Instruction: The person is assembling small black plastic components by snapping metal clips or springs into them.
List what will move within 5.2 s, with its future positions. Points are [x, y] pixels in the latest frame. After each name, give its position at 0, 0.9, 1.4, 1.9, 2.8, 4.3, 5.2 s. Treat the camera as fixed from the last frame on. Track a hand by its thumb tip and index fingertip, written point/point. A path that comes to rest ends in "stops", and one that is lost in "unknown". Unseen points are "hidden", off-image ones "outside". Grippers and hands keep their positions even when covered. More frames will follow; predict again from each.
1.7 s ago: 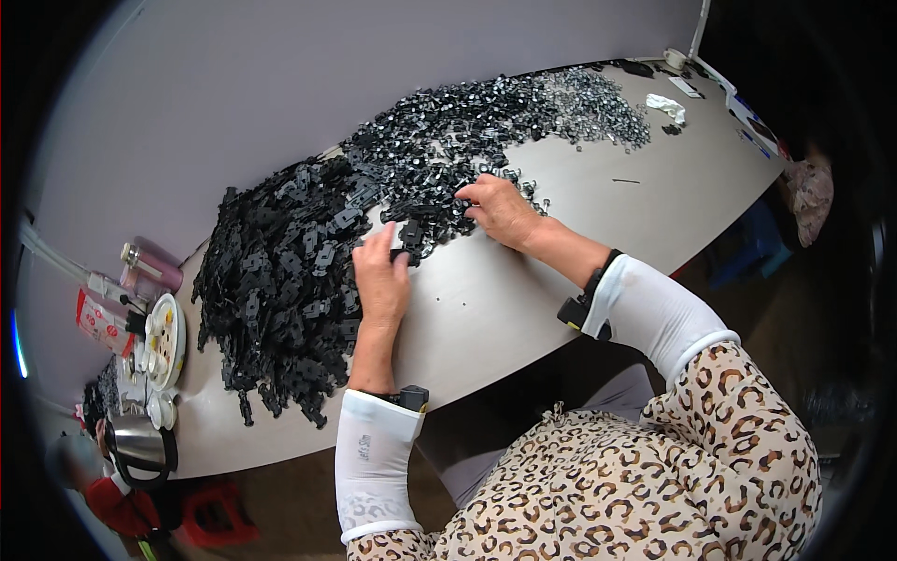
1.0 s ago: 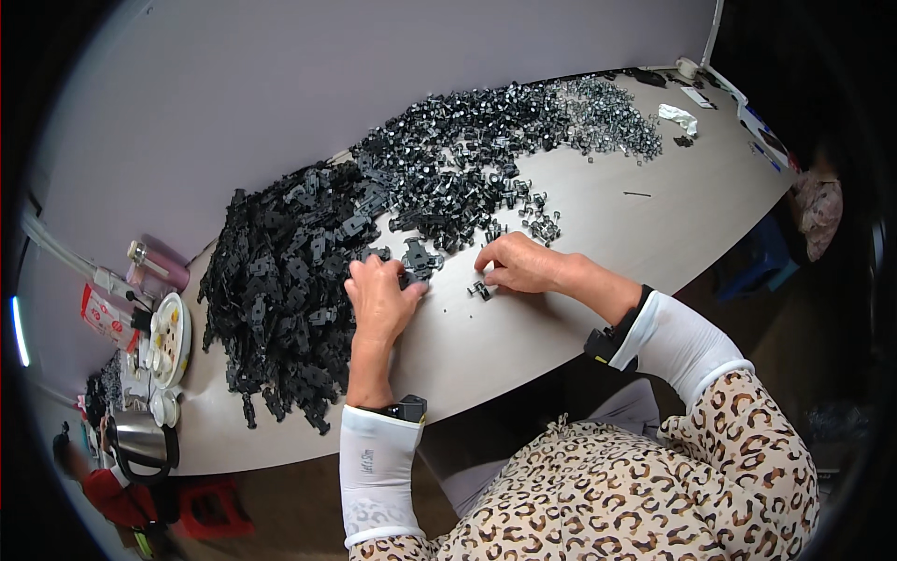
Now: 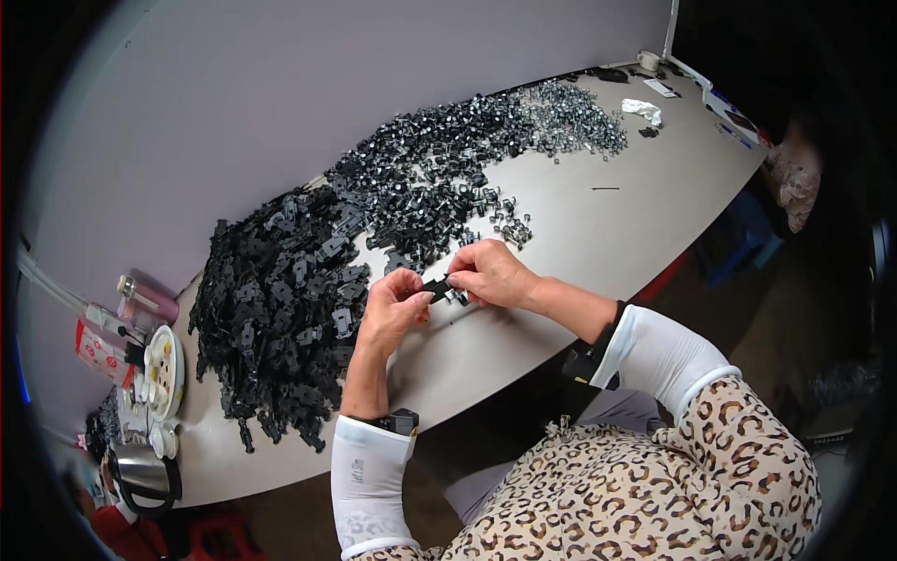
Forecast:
black plastic plate: [436, 289] [423, 284] [421, 281] [426, 280] [429, 280] [415, 274] [410, 274]
small metal clip: [460, 296] [460, 296] [460, 296] [460, 296] [460, 296] [428, 270] hidden
left hand: [431, 293]/[427, 286] [421, 291]/[425, 282] [422, 290]/[428, 283] [430, 291]/[425, 268] [435, 288]/[435, 285] [428, 286]/[419, 251] [437, 285]/[433, 266]
right hand: [451, 277]/[454, 278] [510, 263]/[513, 261] [506, 260]/[493, 246] [442, 286]/[433, 271] [450, 280]/[431, 261] [437, 267]/[446, 261] [424, 277]/[438, 272]

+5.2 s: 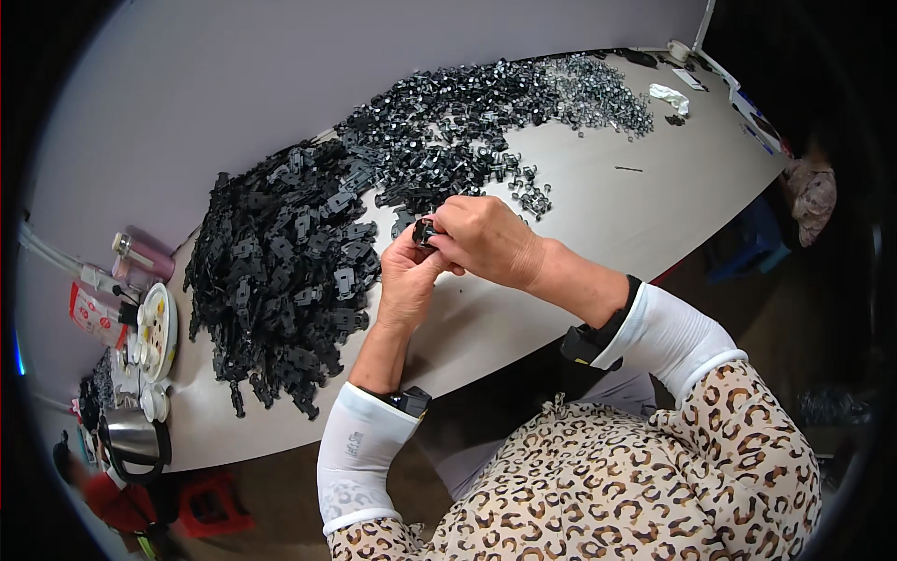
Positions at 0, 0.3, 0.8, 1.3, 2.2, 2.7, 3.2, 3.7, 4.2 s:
black plastic plate: [423, 233] [417, 234] [473, 310] hidden hidden hidden hidden hidden hidden
black plastic plate: hidden hidden hidden hidden hidden [434, 226] [444, 239] stops
small metal clip: hidden hidden hidden [481, 217] [471, 266] stops
left hand: [451, 246]/[449, 226] [426, 232]/[442, 226] [403, 218]/[417, 217] [379, 238]/[382, 222] [394, 236]/[416, 209] [422, 239]/[424, 230] [439, 242]/[442, 236] [439, 249]/[445, 244] [441, 251]/[447, 244]
right hand: [438, 236]/[454, 233] [437, 235]/[445, 223] [493, 281]/[492, 283] [491, 210]/[479, 213] [485, 235]/[493, 238] [475, 225]/[474, 229] [465, 223]/[467, 231] [506, 231]/[534, 219] [523, 225]/[533, 208]

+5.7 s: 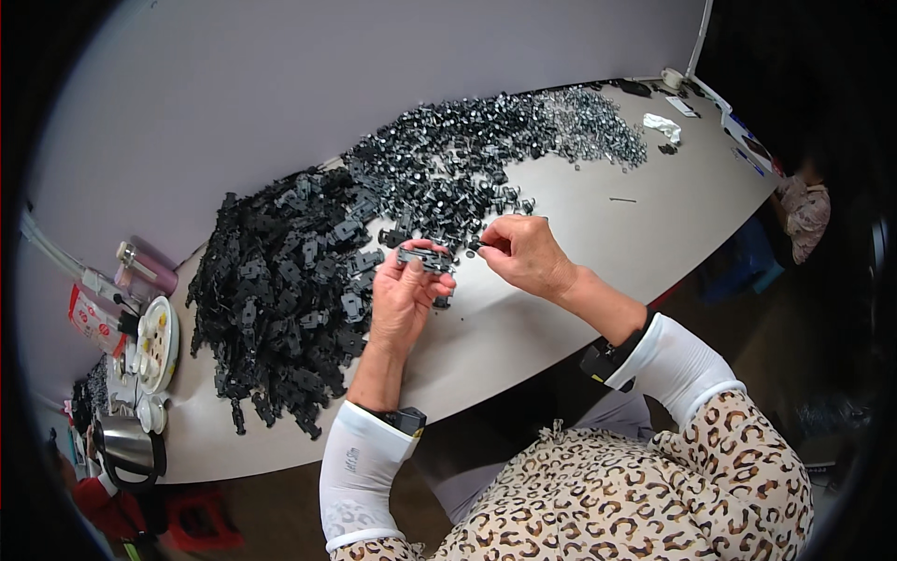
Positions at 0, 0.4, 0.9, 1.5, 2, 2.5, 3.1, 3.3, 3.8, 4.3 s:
black plastic plate: [425, 258] [422, 263] [436, 269] [431, 270] [442, 272] [431, 259] [439, 255] [437, 255] [459, 258] [505, 268]
left hand: [416, 255]/[428, 243] [445, 272]/[440, 244] [459, 277]/[454, 251] [421, 256]/[445, 258] [434, 256]/[446, 244] [448, 266]/[446, 245] [455, 269]/[457, 248] [453, 269]/[456, 250] [445, 269]/[454, 274] [421, 264]/[418, 262]
right hand: [483, 252]/[485, 250] [450, 261]/[454, 259] [453, 272]/[459, 266] [450, 273]/[453, 246] [448, 267]/[448, 264] [449, 262]/[449, 256] [452, 259]/[459, 256] [451, 259]/[459, 258] [465, 275]/[463, 256] [500, 275]/[492, 262]

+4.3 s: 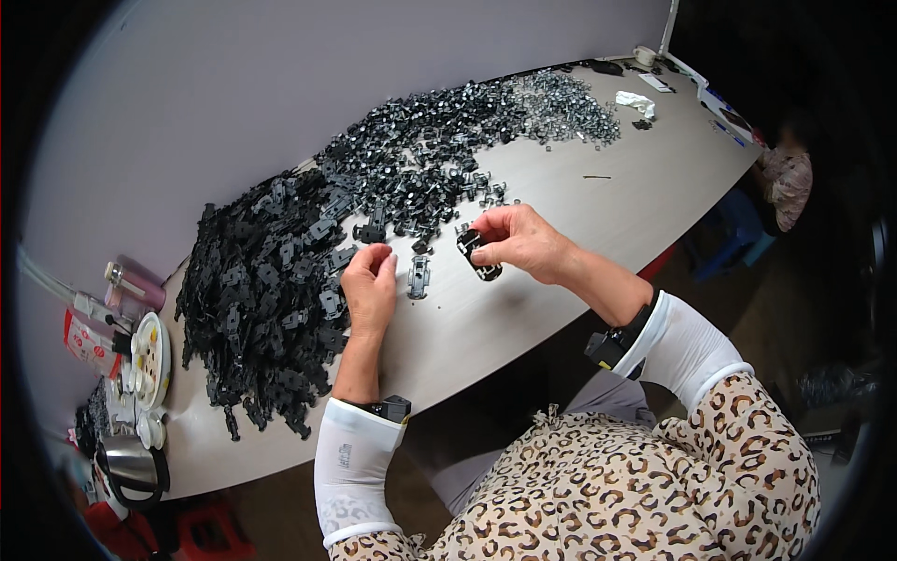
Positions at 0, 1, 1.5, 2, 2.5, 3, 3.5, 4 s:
black plastic plate: [419, 276] [429, 271] [430, 280] [402, 255] [394, 254] [409, 263] stops
small metal clip: hidden hidden hidden hidden [423, 255] [451, 264] [456, 282] [463, 272]
left hand: [398, 257]/[396, 256] [426, 279]/[430, 271] [423, 281]/[433, 272] [404, 257]/[408, 249] [395, 251]/[394, 240] [413, 263]/[414, 252] stops
right hand: [474, 262]/[466, 249] [455, 267]/[448, 246] [449, 287]/[441, 266] [433, 262]/[430, 248] [444, 219]/[449, 217] [459, 265]/[464, 267] [474, 272]/[463, 271] [470, 269]/[478, 273]

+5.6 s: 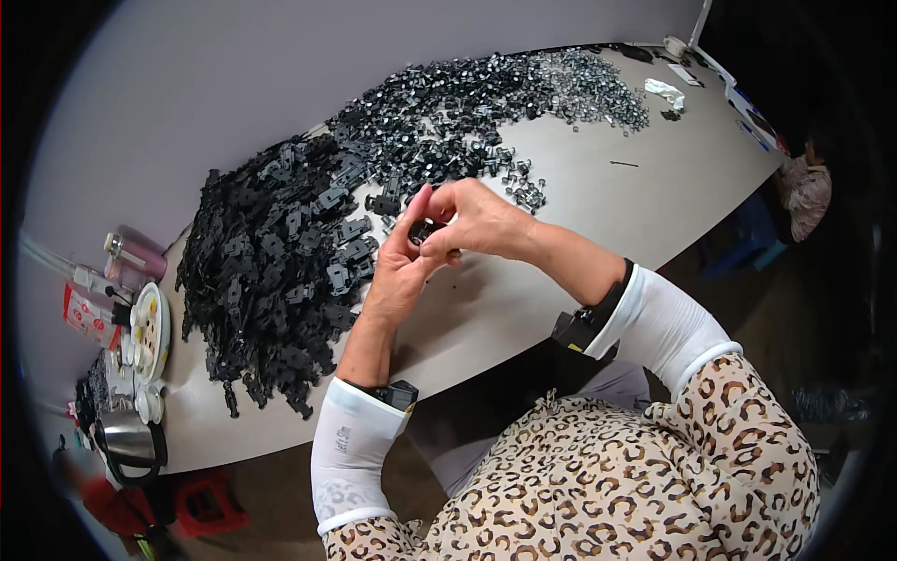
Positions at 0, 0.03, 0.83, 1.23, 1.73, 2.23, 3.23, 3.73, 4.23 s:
black plastic plate: hidden hidden hidden hidden hidden hidden [334, 203] [340, 219] [411, 245]
small metal clip: hidden hidden hidden [450, 249] [456, 260] [447, 257] [453, 248] [452, 247] [425, 220]
left hand: [445, 250]/[426, 192] [445, 251]/[426, 190] [374, 233]/[377, 210] [366, 244]/[366, 232] [365, 278]/[349, 244] [351, 244]/[344, 233] [337, 217]/[333, 193] [348, 212]/[345, 199] [430, 246]/[413, 198]
right hand: [432, 241]/[433, 224] [433, 246]/[432, 231] [447, 240]/[431, 245] [467, 246]/[458, 248] [466, 253]/[464, 253] [455, 258]/[454, 250] [461, 250]/[462, 242] [461, 249]/[460, 242] [440, 220]/[433, 219]

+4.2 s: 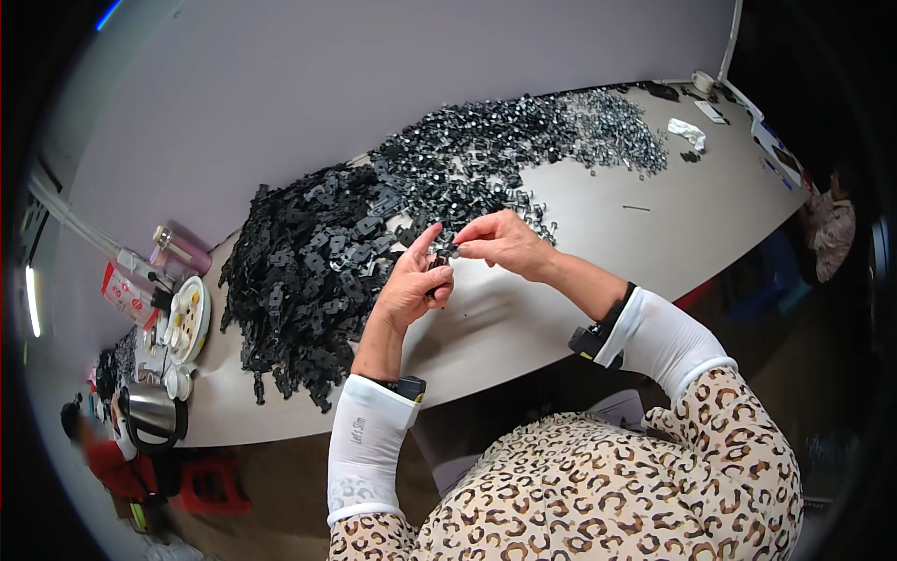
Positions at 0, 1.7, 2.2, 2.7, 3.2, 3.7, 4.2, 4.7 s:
black plastic plate: [437, 269] [444, 258] [451, 259] [442, 258] [457, 267] [460, 264] hidden hidden
left hand: [452, 271]/[443, 228] [462, 263]/[452, 232] [463, 260]/[470, 253] [435, 251]/[442, 254] [453, 262]/[447, 269] [453, 260]/[452, 262] [428, 245]/[429, 250] [410, 269]/[413, 253]
right hand: [462, 249]/[457, 248] [456, 258]/[461, 251] [464, 263]/[468, 257] [544, 251]/[535, 244] [485, 264]/[480, 251] [478, 269]/[475, 253] [516, 252]/[514, 246] [512, 250]/[521, 243]

